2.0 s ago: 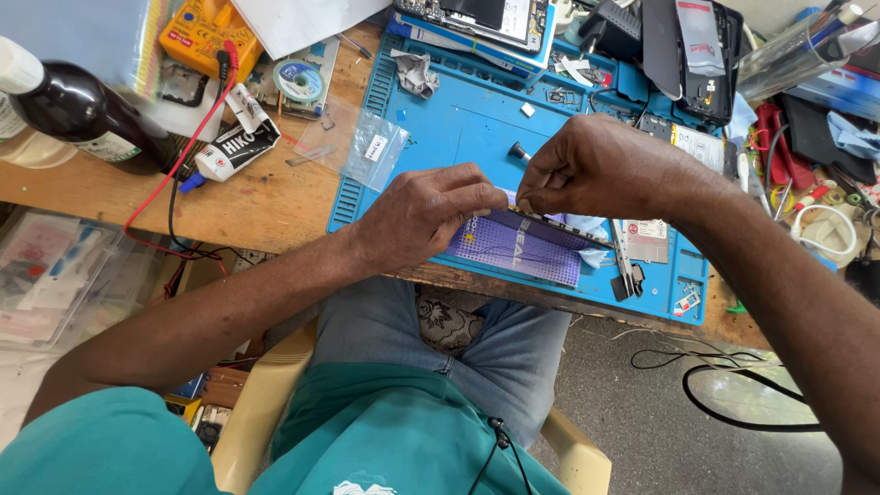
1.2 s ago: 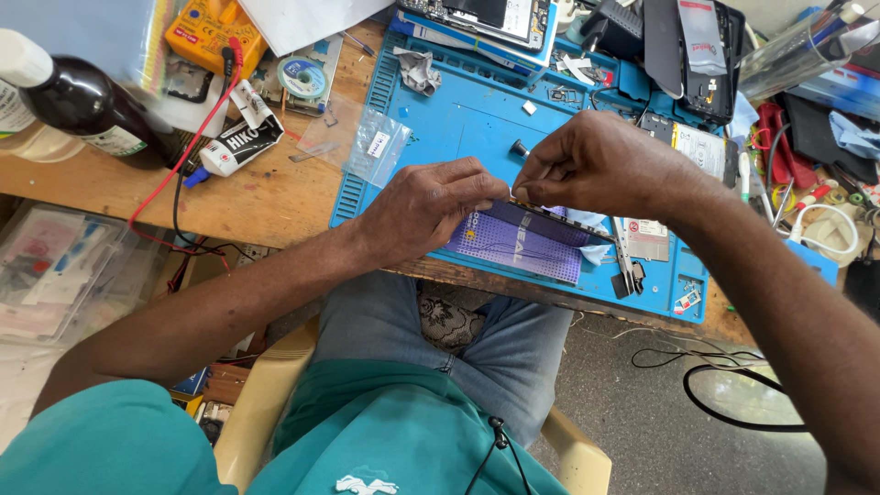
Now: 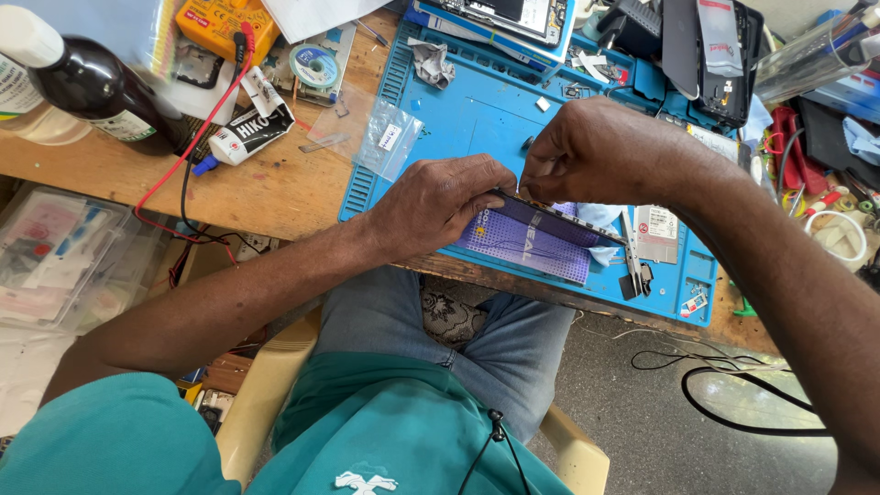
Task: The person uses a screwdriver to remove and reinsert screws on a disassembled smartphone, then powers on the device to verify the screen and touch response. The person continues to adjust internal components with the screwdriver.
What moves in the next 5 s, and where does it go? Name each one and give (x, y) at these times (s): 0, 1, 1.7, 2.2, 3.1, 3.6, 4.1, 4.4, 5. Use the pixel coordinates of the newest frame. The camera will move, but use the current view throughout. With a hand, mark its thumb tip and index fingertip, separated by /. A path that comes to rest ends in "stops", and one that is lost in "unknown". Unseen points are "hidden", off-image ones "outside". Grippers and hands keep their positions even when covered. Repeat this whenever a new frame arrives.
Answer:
disassembled black smartphone: (553, 221) (529, 223) (526, 225) (526, 225) (526, 225) (524, 224) (519, 223) stops
black and silver precision screwdriver: (529, 144) (529, 144) (529, 144) (526, 128) (520, 98) (559, 173) (545, 185) stops
left hand: (500, 208)/(507, 190) (455, 248)/(473, 224) (444, 279)/(467, 207) (473, 289)/(482, 217) (422, 233)/(418, 165) (451, 276)/(476, 224) (430, 278)/(470, 244) (428, 284)/(462, 247) (432, 283)/(463, 246)
right hand: (530, 198)/(536, 195) (544, 276)/(539, 254) (624, 233)/(630, 221) (562, 127)/(571, 115) (517, 105)/(536, 79) (555, 168)/(607, 128) (541, 179)/(594, 141) stops

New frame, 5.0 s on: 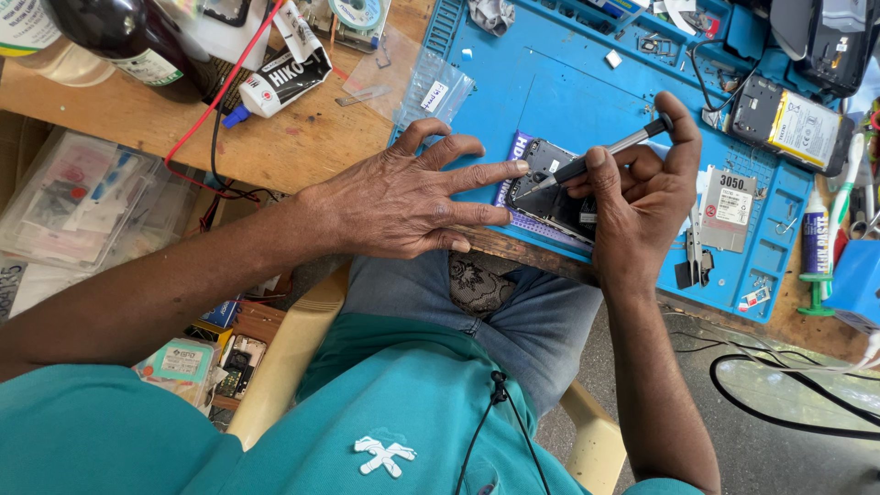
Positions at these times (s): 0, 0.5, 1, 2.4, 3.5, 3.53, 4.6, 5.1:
black and silver precision screwdriver: (598, 155) (576, 174) (547, 181) (541, 182) (632, 81) (638, 88) (627, 119) (627, 123)
left hand: (466, 254)/(503, 217) (479, 261)/(525, 211) (478, 257)/(525, 208) (481, 264)/(529, 210) (488, 225)/(495, 141) (494, 227)/(504, 145) (517, 240)/(531, 159) (513, 238)/(529, 160)
right hand: (593, 150)/(660, 110) (549, 190)/(589, 136) (532, 194)/(546, 141) (547, 207)/(554, 153) (611, 79)/(715, 21) (615, 85)/(719, 30) (607, 120)/(695, 74) (611, 123)/(699, 82)

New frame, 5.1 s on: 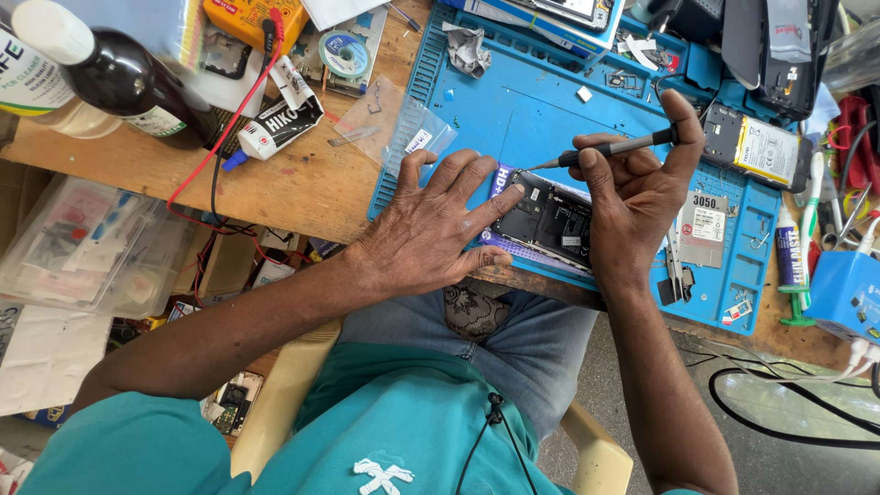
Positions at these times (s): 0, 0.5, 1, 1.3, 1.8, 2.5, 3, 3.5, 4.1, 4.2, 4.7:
black and silver precision screwdriver: (602, 151) (551, 144) (556, 138) (559, 140) (548, 140) (550, 137) (615, 114) (520, 76) (609, 118) (629, 167) (616, 189)
left hand: (503, 262)/(513, 188) (503, 260)/(511, 188) (495, 266)/(514, 199) (496, 270)/(512, 209) (494, 269)/(515, 209) (491, 268)/(515, 208) (494, 268)/(512, 218) (492, 257)/(488, 217) (479, 228)/(483, 198) (482, 236)/(492, 207) (494, 249)/(514, 200)
right hand: (588, 150)/(665, 112) (538, 152)/(557, 91) (533, 145)/(568, 83) (528, 153)/(555, 90) (525, 151)/(553, 89) (524, 145)/(552, 71) (579, 131)/(653, 59) (512, 84)/(558, 13) (592, 120)/(675, 69) (612, 161)/(690, 120) (606, 185)/(677, 151)

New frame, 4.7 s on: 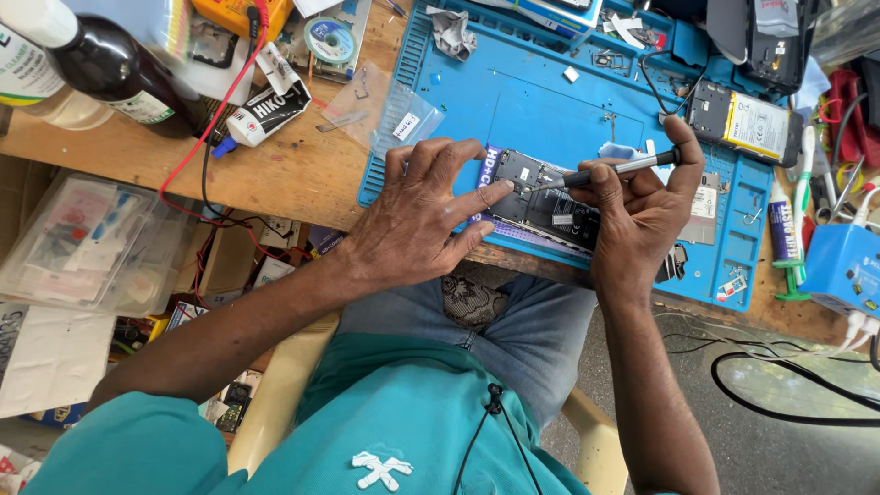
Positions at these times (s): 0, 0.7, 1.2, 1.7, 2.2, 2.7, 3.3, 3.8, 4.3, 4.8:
black and silver precision screwdriver: (608, 170) (611, 176) (605, 178) (607, 180) (568, 173) (602, 161) (603, 201) (606, 207) (609, 206) (600, 192)
left hand: (487, 234)/(505, 184) (494, 241)/(512, 191) (495, 242)/(505, 188) (494, 244)/(506, 188) (493, 240)/(504, 185) (488, 241)/(504, 184) (513, 204)/(506, 192) (509, 204)/(505, 193) (506, 203)/(501, 195) (488, 230)/(508, 205)
right hand: (597, 166)/(667, 129) (598, 173)/(673, 139) (593, 176)/(668, 144) (593, 178)/(669, 147) (545, 187)/(581, 130) (575, 165)/(644, 113) (579, 203)/(668, 174) (585, 209)/(686, 185) (580, 207)/(689, 183) (575, 194)/(656, 150)

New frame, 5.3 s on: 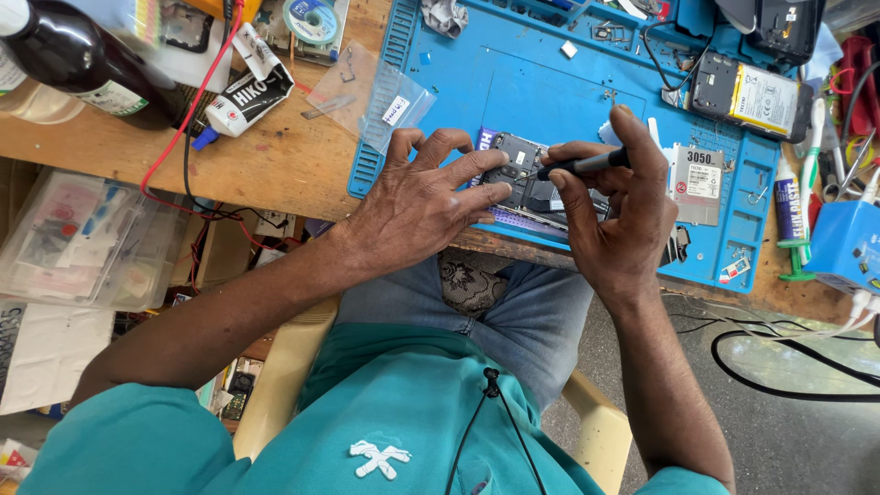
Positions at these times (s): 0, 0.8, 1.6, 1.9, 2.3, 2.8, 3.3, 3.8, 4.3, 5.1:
black and silver precision screwdriver: (584, 164) (562, 145) (556, 152) (556, 140) (646, 116) (508, 39) (505, 37) (615, 138) (604, 135) (588, 148)
left hand: (477, 214)/(502, 191) (479, 219)/(501, 192) (478, 232)/(510, 190) (473, 231)/(506, 192) (476, 226)/(505, 182) (420, 170)/(415, 135) (422, 169)/(419, 128) (482, 207)/(496, 161) (475, 197)/(486, 148) (467, 194)/(482, 161)
right hand: (560, 172)/(620, 123) (532, 162)/(564, 98) (521, 163)/(557, 93) (534, 155)/(564, 80) (603, 126)/(709, 63) (497, 46)/outside (495, 37)/outside (596, 135)/(693, 90) (581, 132)/(675, 87) (568, 149)/(646, 105)

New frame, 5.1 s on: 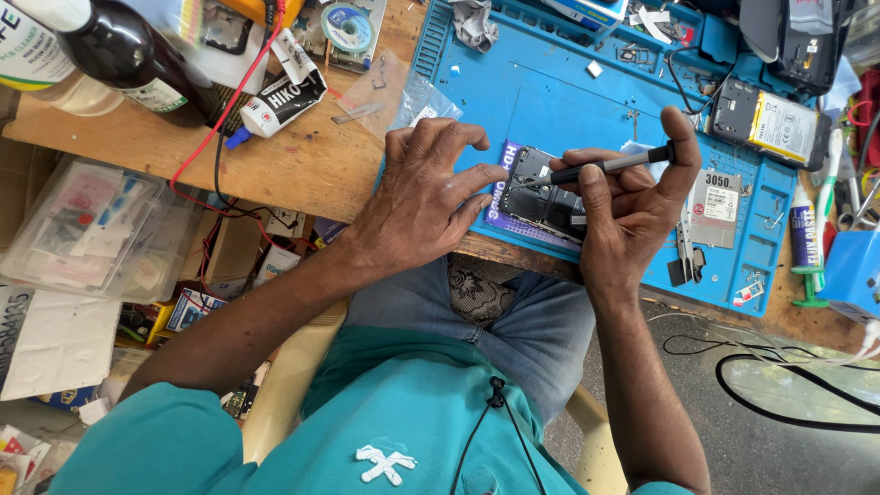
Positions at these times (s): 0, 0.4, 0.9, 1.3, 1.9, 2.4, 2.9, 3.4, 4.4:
black and silver precision screwdriver: (608, 165) (607, 170) (603, 173) (564, 161) (553, 162) (558, 153) (550, 161) (590, 79) (624, 113)
left hand: (485, 204)/(503, 173) (484, 213)/(506, 190) (494, 222)/(515, 148) (511, 222)/(522, 111) (509, 222)/(521, 109) (508, 222)/(517, 111) (509, 224)/(518, 118) (471, 159)/(465, 58) (484, 156)/(492, 132)
right hand: (588, 165)/(669, 127) (587, 169)/(670, 130) (582, 171)/(664, 135) (527, 174)/(559, 115) (524, 174)/(555, 113) (521, 165)/(548, 97) (528, 186)/(556, 123) (565, 90)/(644, 25) (603, 113)/(693, 60)

